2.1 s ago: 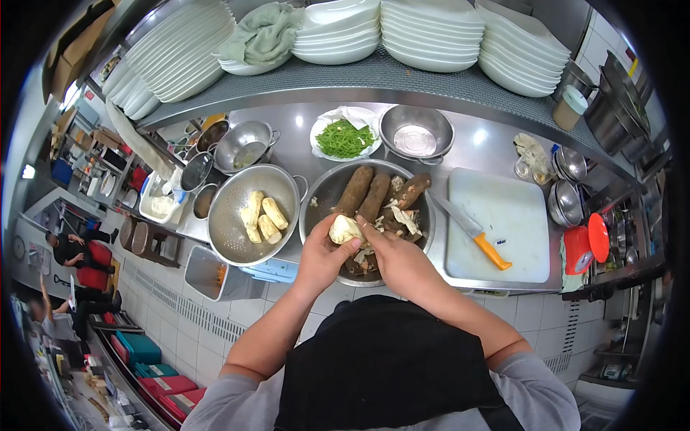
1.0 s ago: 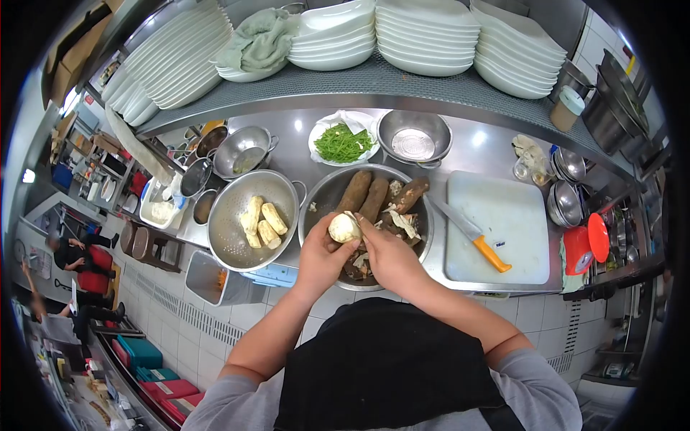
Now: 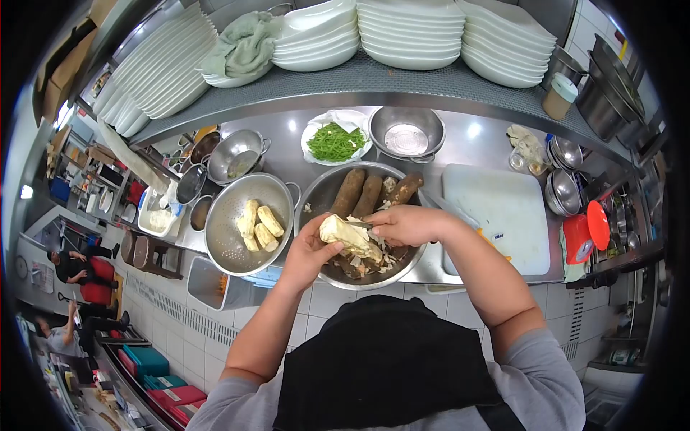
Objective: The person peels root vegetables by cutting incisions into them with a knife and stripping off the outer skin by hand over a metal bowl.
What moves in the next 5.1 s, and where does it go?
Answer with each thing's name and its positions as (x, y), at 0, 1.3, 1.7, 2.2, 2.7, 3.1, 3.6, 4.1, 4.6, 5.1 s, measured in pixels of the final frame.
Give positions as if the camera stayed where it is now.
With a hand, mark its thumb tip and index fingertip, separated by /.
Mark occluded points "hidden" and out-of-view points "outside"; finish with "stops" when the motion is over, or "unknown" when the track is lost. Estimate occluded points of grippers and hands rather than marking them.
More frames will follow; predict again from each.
partly peeled cassava root: (348, 236) (329, 231) (346, 247) (334, 236) (335, 236) (334, 237) (344, 244) (334, 239) (339, 241) (332, 246)
small black-handled paring knife: (364, 225) (350, 230) (377, 240) (369, 241) (366, 246) (362, 241) (370, 238) (364, 242) (379, 237) (364, 252)
left hand: (342, 243)/(334, 215) (342, 233)/(330, 221) (339, 241)/(339, 225) (327, 229)/(326, 219) (331, 228)/(323, 228) (335, 230)/(321, 230) (340, 239)/(329, 231) (338, 240)/(321, 229) (339, 241)/(321, 231) (340, 247)/(319, 234)
right hand: (374, 232)/(365, 230) (354, 239)/(348, 223) (372, 236)/(359, 239) (372, 251)/(368, 222) (373, 256)/(363, 227) (369, 252)/(359, 224) (380, 241)/(365, 236) (373, 255)/(362, 225) (383, 245)/(376, 226) (370, 266)/(359, 231)

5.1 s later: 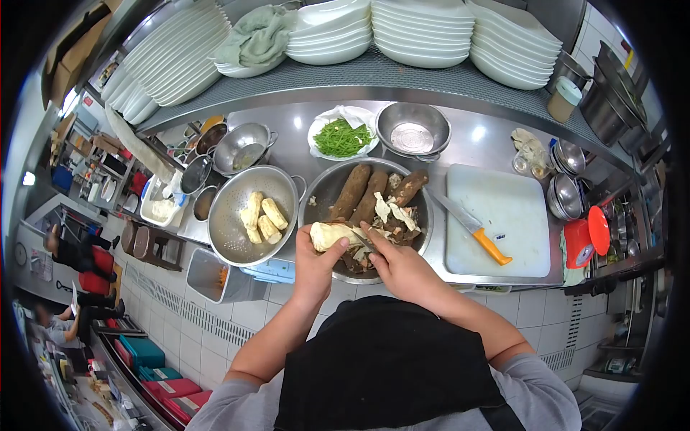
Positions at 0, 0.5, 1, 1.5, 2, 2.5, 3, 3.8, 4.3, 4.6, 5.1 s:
partly peeled cassava root: (337, 237) (336, 239) (344, 238) (341, 233) (344, 239) (337, 231) (341, 234) (343, 237) (343, 238) (339, 238) (365, 249)
small black-handled paring knife: (369, 245) (368, 239) (368, 234) (372, 238) (370, 234) (377, 237) (374, 239) (374, 239) (392, 232) (399, 238) (412, 240)
left hand: (345, 238)/(325, 225) (353, 239)/(328, 227) (342, 241)/(328, 223) (345, 236)/(327, 222) (347, 242)/(331, 226) (334, 231)/(323, 217) (336, 230)/(328, 222) (347, 237)/(330, 225) (340, 240)/(322, 227) (327, 252)/(313, 218) (352, 266)/(341, 214)
right hand: (374, 258)/(364, 223) (371, 255)/(361, 220) (377, 240)/(364, 228) (378, 250)/(368, 221) (380, 235)/(369, 223) (378, 247)/(373, 219) (380, 250)/(370, 224) (377, 248)/(369, 220) (392, 221)/(384, 215) (386, 224)/(386, 223) (390, 258)/(389, 236)

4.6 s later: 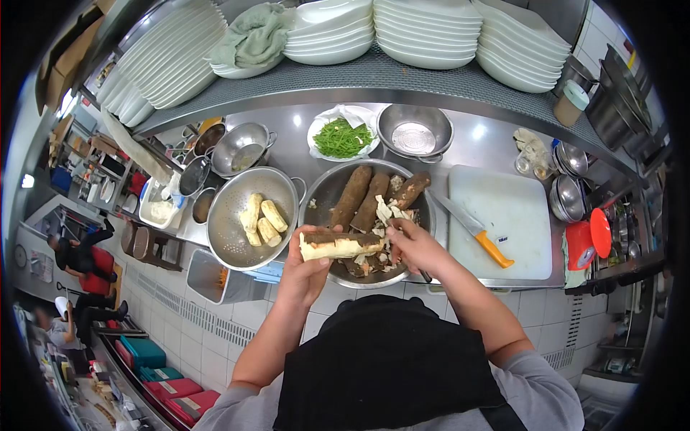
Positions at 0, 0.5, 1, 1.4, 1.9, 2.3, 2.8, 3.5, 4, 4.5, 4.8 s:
partly peeled cassava root: (341, 245) (367, 256) (371, 251) (354, 246) (348, 250) (349, 249) (356, 253) (352, 253) (359, 258) (349, 251) (349, 250)
small black-handled paring knife: (401, 244) (414, 247) (422, 262) (382, 249) (375, 256) (380, 251) (385, 246) (372, 252) (366, 244) (373, 254) (373, 257)
left hand: (328, 260)/(313, 225) (353, 273)/(343, 220) (365, 264)/(361, 236) (356, 248)/(345, 226) (358, 252)/(349, 237) (363, 255)/(347, 239) (361, 261)/(352, 240) (364, 258)/(352, 242) (362, 274)/(349, 248) (358, 265)/(348, 237) (361, 263)/(350, 236)
right hand: (388, 229)/(388, 227) (392, 265)/(392, 242) (407, 236)/(399, 242) (394, 258)/(382, 227) (384, 269)/(371, 235) (373, 260)/(360, 231) (381, 245)/(366, 227) (379, 264)/(365, 234) (374, 251)/(362, 233) (381, 267)/(369, 233) (381, 269)/(369, 235)

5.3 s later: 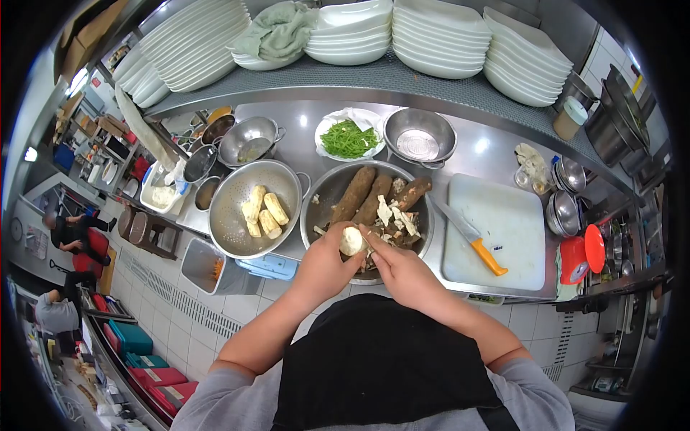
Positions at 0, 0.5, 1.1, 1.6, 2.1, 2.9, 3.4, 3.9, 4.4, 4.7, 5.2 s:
small black-handled paring knife: (370, 246) (367, 243) (363, 237) (378, 231) (369, 243) (367, 240) (364, 240) (378, 240) (365, 242) (363, 237) (377, 232)
left hand: (362, 254)/(352, 225) (354, 255)/(349, 226) (351, 250)/(343, 220) (352, 243)/(345, 223) (357, 249)/(348, 231) (352, 258)/(349, 235) (361, 262)/(355, 237) (355, 256)/(348, 226) (355, 246)/(347, 221) (356, 241)/(345, 217) (357, 249)/(350, 221)
right hand: (375, 260)/(365, 233) (375, 255)/(361, 239) (366, 243)/(358, 218) (386, 235)/(383, 213) (374, 255)/(363, 227) (372, 255)/(362, 230) (367, 249)/(360, 226) (377, 248)/(372, 221) (368, 254)/(360, 228) (365, 246)/(360, 225) (378, 230)/(367, 222)

